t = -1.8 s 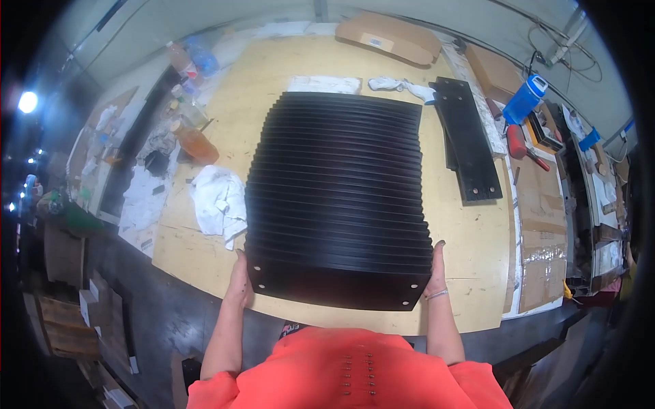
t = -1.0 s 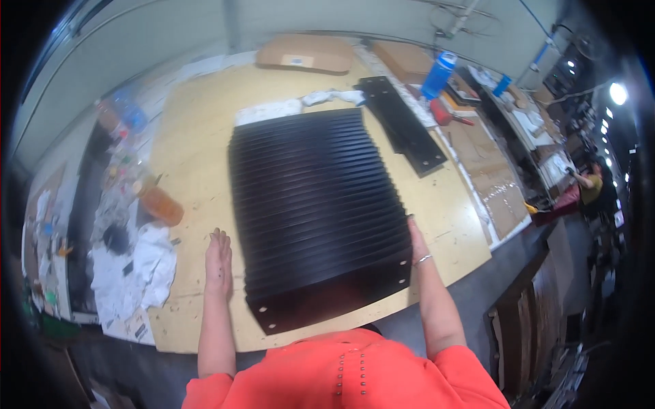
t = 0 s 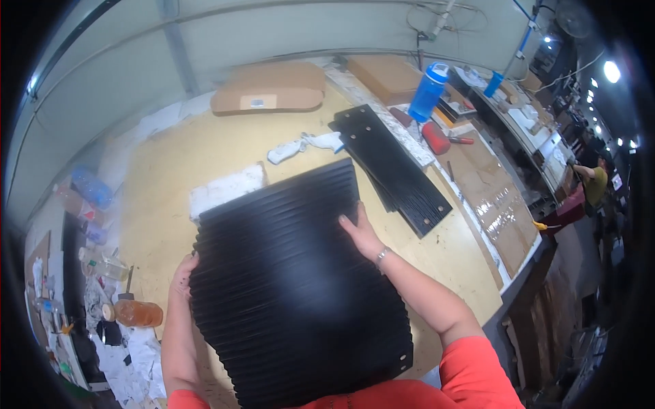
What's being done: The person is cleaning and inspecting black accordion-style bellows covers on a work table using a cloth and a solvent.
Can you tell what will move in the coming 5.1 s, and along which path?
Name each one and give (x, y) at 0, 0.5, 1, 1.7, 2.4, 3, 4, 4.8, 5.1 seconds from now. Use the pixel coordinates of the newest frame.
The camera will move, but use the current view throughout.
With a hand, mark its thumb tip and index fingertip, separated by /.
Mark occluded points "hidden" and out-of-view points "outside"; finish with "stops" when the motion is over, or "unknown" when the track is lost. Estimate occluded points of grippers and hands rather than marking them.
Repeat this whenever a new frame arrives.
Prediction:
stack of black ribbed panels: (297, 286) (294, 292) (296, 307) (287, 317) (280, 299) (290, 287) (281, 300) (276, 290) (275, 296)
left hand: (197, 252)/(209, 246) (196, 317)/(206, 306) (182, 349)/(206, 339) (194, 330)/(209, 326) (189, 273)/(206, 278) (198, 227)/(210, 235) (186, 305)/(202, 302) (182, 254)/(192, 255) (183, 258)/(195, 259)
right hand: (339, 216)/(358, 201) (386, 270)/(369, 259) (411, 311)/(396, 296) (371, 326)/(384, 307) unknown

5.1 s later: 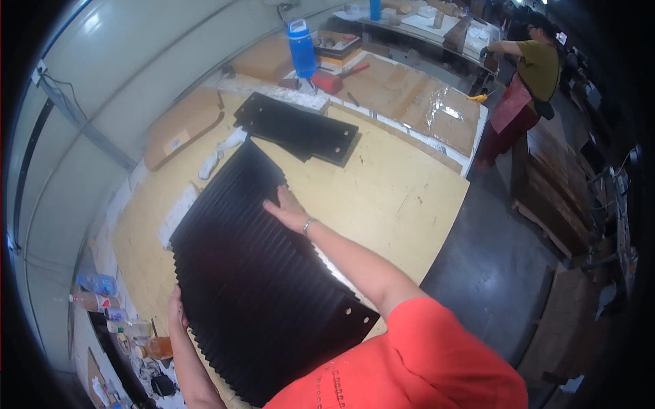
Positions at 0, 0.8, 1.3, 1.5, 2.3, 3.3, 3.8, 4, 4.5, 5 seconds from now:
stack of black ribbed panels: (254, 276) (256, 282) (251, 280) (253, 283) (253, 285) (258, 288) (257, 299) (261, 293) (256, 285) (256, 285)
small grey-and-black scraper: (185, 399) (185, 399) (185, 399) (185, 399) (185, 399) (185, 399) (185, 399) (185, 399) (191, 394) (224, 373)
left hand: (176, 284)/(189, 282) (204, 360)/(218, 353) (193, 331)/(207, 326) (184, 321)/(194, 319) (218, 390)/(229, 378) (217, 392)/(227, 382) (220, 404)/(225, 394) (213, 408)/(213, 405) (196, 400)/(189, 394) (242, 380)/(223, 368)
right hand: (263, 203)/(280, 185) (321, 321)/(336, 270) (288, 267)/(308, 237) (292, 237)/(316, 211) (323, 336)/(336, 288) (323, 335)/(341, 292) (336, 329)/(345, 287) (342, 326)/(348, 283) (359, 317)/(362, 278) (242, 382)/(229, 367)

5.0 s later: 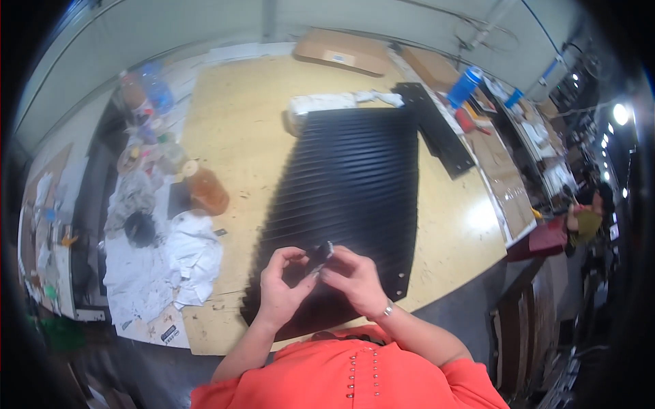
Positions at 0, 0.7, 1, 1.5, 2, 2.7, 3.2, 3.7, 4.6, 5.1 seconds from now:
crumpled white cloth: (193, 258) (223, 231) (353, 278) (348, 272) stops
small grey-and-black scraper: (320, 256) (399, 287) (402, 292) (429, 262) (433, 269) (432, 261) (425, 266) (431, 273) (435, 239) (430, 228)
left hand: (314, 276)/(303, 252) (212, 248)/(203, 230) (358, 294)/(365, 271) (343, 276)/(339, 260) stops
right hand: (322, 276)/(317, 254) (389, 295)/(384, 288) (387, 300)/(382, 291) (410, 276)/(409, 262) (412, 281)/(413, 270) (410, 275)/(412, 263) (404, 277)/(405, 267) (411, 276)/(409, 268) (421, 240)/(420, 236) (419, 235)/(417, 230)

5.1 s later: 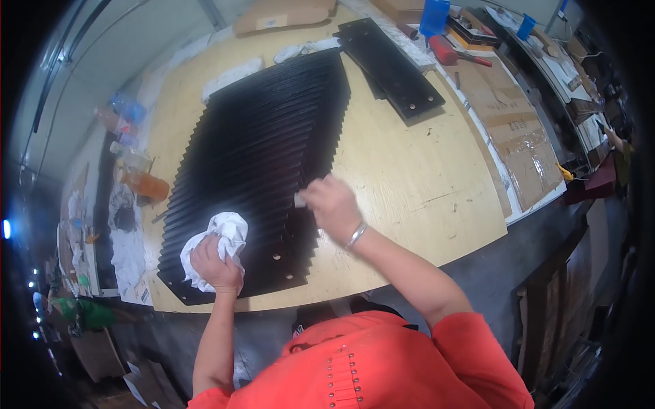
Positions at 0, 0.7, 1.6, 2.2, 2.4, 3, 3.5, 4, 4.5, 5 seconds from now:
small grey-and-black scraper: (301, 199) (317, 178) (313, 172) (332, 151) (318, 139) (312, 129) (332, 178) (305, 169) (321, 218) (325, 162)
right hand: (316, 207)/(307, 200) (320, 189)/(319, 179) (311, 178)/(317, 180) (329, 152)/(331, 146) (328, 145)/(321, 138) (323, 135)/(317, 127) (337, 171)/(332, 170) (321, 178)/(313, 173) (324, 215)/(318, 206) (322, 166)/(328, 158)

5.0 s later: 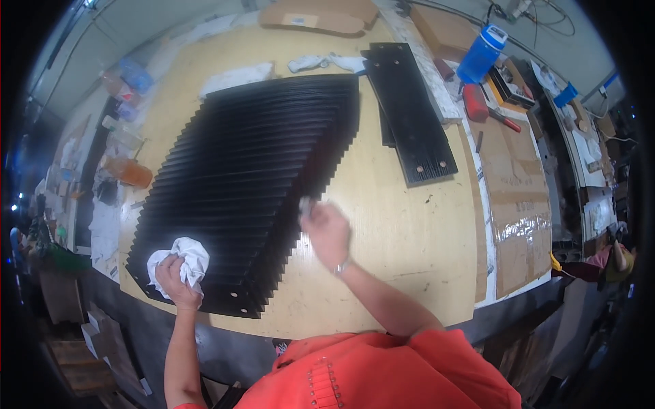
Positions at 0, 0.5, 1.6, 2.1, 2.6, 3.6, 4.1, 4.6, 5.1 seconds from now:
small grey-and-black scraper: (305, 207) (318, 161) (332, 152) (330, 134) (337, 160) (330, 101) (283, 124) stops
left hand: (195, 276)/(179, 259) (193, 275)/(177, 259) (195, 281)/(177, 266) (195, 283)/(176, 267) (197, 281)/(178, 266) (191, 288)/(171, 271) (200, 283)/(178, 264) stops
right hand: (301, 211)/(310, 203) (311, 171)/(319, 172) (328, 155)/(336, 157) (335, 144)/(333, 135) (335, 151)/(341, 158) (320, 110)/(328, 102) (361, 85)/(353, 91) (350, 92)/(345, 90) (350, 92)/(346, 91)

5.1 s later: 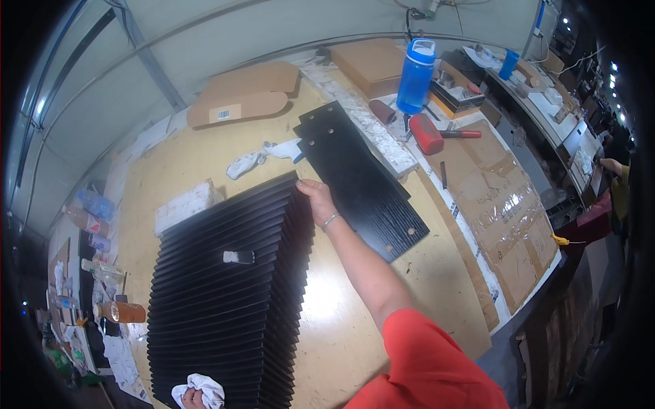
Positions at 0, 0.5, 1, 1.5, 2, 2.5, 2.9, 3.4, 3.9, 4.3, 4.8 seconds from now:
small grey-and-black scraper: (238, 258) (238, 258) (238, 258) (224, 240) (304, 210) (303, 209) (303, 221) (307, 231) (305, 198) (306, 176) (303, 178)
right hand: (296, 185)/(292, 183) (291, 191)/(289, 188) (251, 215)/(251, 203) (233, 244)/(228, 234) (307, 219)/(305, 200) (303, 217)/(301, 197) (308, 229)/(306, 220) (312, 232)/(305, 224) (309, 203)/(305, 193) (306, 186)/(307, 179) (299, 185)/(305, 184)

